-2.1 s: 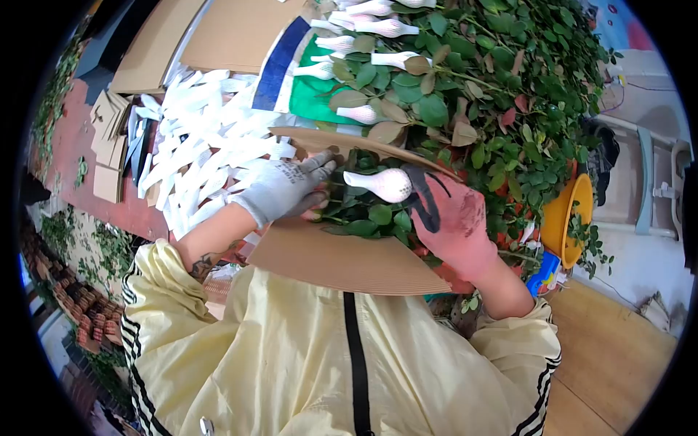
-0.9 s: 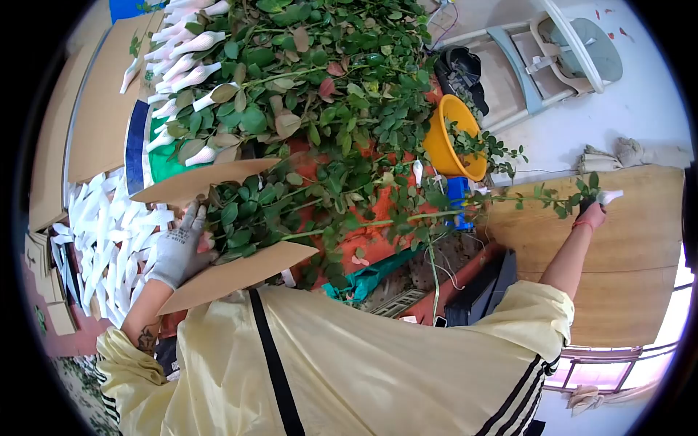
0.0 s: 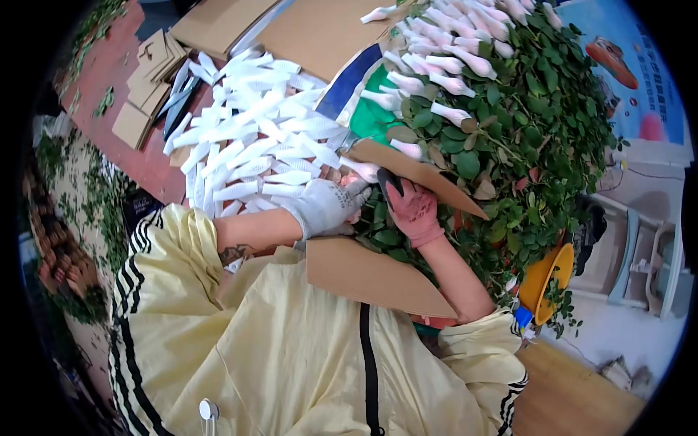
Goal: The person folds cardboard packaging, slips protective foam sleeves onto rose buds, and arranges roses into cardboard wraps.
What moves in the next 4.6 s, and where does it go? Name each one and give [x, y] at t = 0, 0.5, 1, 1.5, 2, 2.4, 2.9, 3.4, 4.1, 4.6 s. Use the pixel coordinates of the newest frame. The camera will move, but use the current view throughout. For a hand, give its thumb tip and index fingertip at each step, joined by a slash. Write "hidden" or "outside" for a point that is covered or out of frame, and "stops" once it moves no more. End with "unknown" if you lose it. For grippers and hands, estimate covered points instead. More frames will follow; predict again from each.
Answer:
left hand: [345, 229]/[364, 189] [346, 230]/[363, 194] [331, 191]/[340, 168] [342, 185]/[337, 180] [339, 183]/[334, 181] [332, 164]/[329, 162] [344, 187]/[339, 183] [322, 162]/[327, 150] [289, 226]/[285, 198] [188, 231]/[167, 217]
right hand: [393, 196]/[384, 184] [384, 191]/[380, 179] [382, 186]/[381, 176] [380, 193]/[381, 179] [381, 192]/[380, 175] [380, 187]/[378, 168] [381, 191]/[378, 173] [381, 194]/[387, 172] [387, 187]/[390, 181] [396, 190]/[401, 181]

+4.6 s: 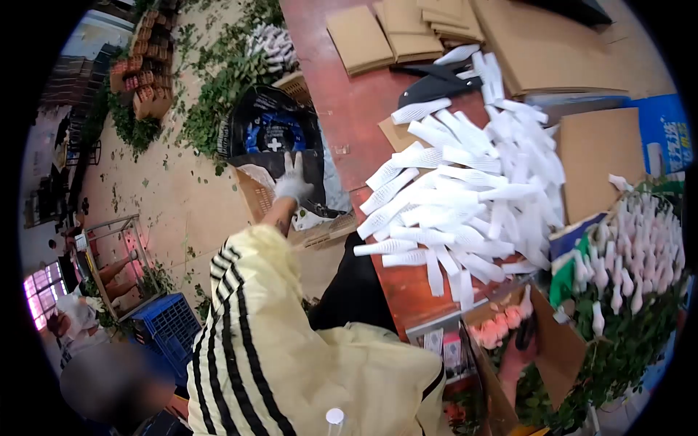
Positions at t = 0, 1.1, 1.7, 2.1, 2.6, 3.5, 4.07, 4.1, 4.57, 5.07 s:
black printed plastic bag: [278, 142] [158, 253] [244, 290] [261, 358] [298, 329] [150, 362] [136, 319] [137, 318] [149, 328] [155, 306]
left hand: [308, 185]/[297, 151] [160, 349]/[157, 349] [238, 294]/[237, 293] [285, 371]/[289, 361] [293, 298]/[294, 297] [128, 347]/[142, 321] [221, 354]/[233, 351] [224, 356]/[237, 353] [161, 263]/[177, 257] [198, 303]/[223, 316]
right hand: [520, 329]/[528, 326] [502, 324]/[510, 320] [500, 328]/[510, 321] [500, 335]/[510, 327] [505, 335]/[516, 325] [197, 311]/[211, 270] [198, 295]/[214, 268] [196, 290]/[211, 264] [225, 307]/[219, 284] [296, 283]/[286, 274]

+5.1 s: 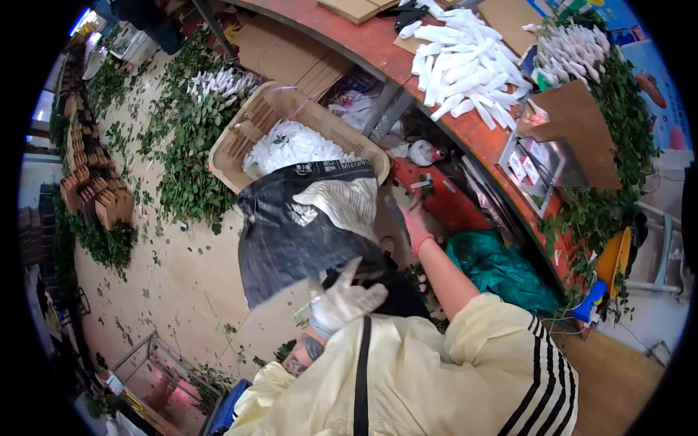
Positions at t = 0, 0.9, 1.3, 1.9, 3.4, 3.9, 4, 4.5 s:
black printed plastic bag: [311, 223] [292, 181] [291, 207] [418, 244] [526, 321] [536, 302] [539, 301] hidden
left hand: [318, 274]/[357, 261] [287, 216]/[295, 215] [341, 254]/[337, 256] [390, 269]/[392, 262] [344, 273]/[338, 266] [347, 270]/[344, 263] [347, 271]/[344, 263] [411, 170]/[410, 158]
right hand: [390, 205]/[383, 190] [337, 191]/[333, 201] [333, 221]/[334, 215] [442, 277]/[435, 273] [493, 313]/[495, 312] [508, 271]/[510, 272] [501, 268]/[500, 266] [599, 273]/[592, 244]

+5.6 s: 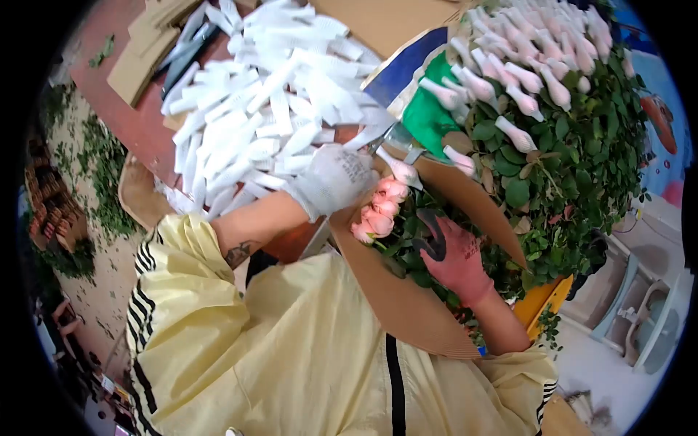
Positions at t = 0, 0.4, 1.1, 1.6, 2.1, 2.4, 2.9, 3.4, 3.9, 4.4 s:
left hand: [358, 184]/[360, 175] [346, 168]/[344, 163] [372, 187]/[369, 183] [380, 241]/[387, 226] [389, 232]/[404, 205] [385, 191]/[391, 177] [368, 152]/[374, 148] [397, 233]/[406, 215] [386, 231]/[387, 219] outside
right hand: [419, 251]/[427, 220] [413, 221]/[419, 203] [411, 210]/[413, 198] [411, 213]/[416, 192] [420, 207]/[429, 185] [420, 203]/[426, 184] [421, 202]/[427, 183] [419, 203]/[423, 184] [443, 267]/[454, 241] [472, 289]/[482, 265]

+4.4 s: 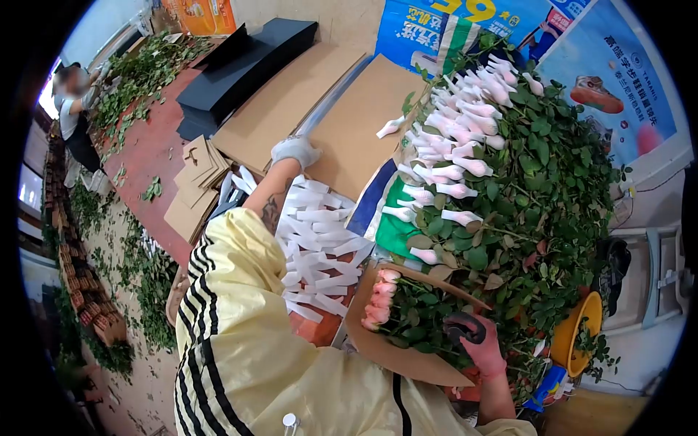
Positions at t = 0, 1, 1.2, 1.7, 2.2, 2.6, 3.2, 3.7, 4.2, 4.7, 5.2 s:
large corrugated cardboard sheet: [360, 125] [340, 115] [342, 108] [303, 34] [513, 277] [454, 259] [470, 252] [500, 281] [456, 243] [436, 320] [442, 318]
left hand: [318, 151]/[304, 145] [287, 123]/[285, 121] [290, 106]/[282, 107] [241, 49]/[236, 44] [392, 310]/[387, 311] [376, 304]/[366, 314] [359, 309]/[348, 306] [407, 290]/[403, 238] [285, 225]/[280, 208] [200, 172]/[183, 157] [191, 165]/[187, 176]
right hand: [458, 339]/[460, 319] [464, 329]/[461, 310] [462, 326]/[460, 308] [472, 330]/[467, 308] [476, 347]/[490, 317] [449, 322]/[457, 307] [383, 322]/[372, 305] [378, 333]/[377, 306] [380, 332]/[372, 305] [381, 332]/[377, 307] [388, 330]/[384, 307]

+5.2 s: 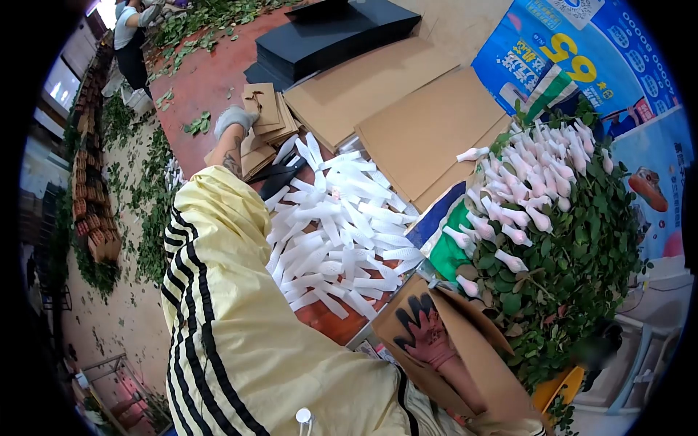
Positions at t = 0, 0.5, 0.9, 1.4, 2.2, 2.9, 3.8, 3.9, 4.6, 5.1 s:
large corrugated cardboard sheet: [464, 349] [492, 346] [490, 325] [488, 312] [507, 296] [514, 270] [497, 303] [493, 300] [482, 280] [485, 310]
small folded cardboard piece: [260, 104] [255, 37] [423, 321] [422, 314] [431, 328] [434, 339] [419, 321] [417, 321] [416, 321] [424, 320]
left hand: [256, 113]/[247, 124] [236, 85]/[243, 93] [396, 322]/[386, 320] [398, 313]/[392, 308] [387, 314]/[389, 307] [392, 318]/[388, 310] [394, 321]/[386, 311] [393, 321]/[386, 311] [394, 321]/[385, 315] [405, 326]/[427, 315]
right hand: [405, 344]/[409, 321] [400, 344]/[405, 318] [401, 346]/[411, 311] [428, 323]/[433, 306] [458, 344]/[465, 326] [478, 363]/[494, 338] [435, 330]/[434, 338] [434, 330]/[435, 338] [430, 328]/[437, 333] [433, 354]/[443, 336]

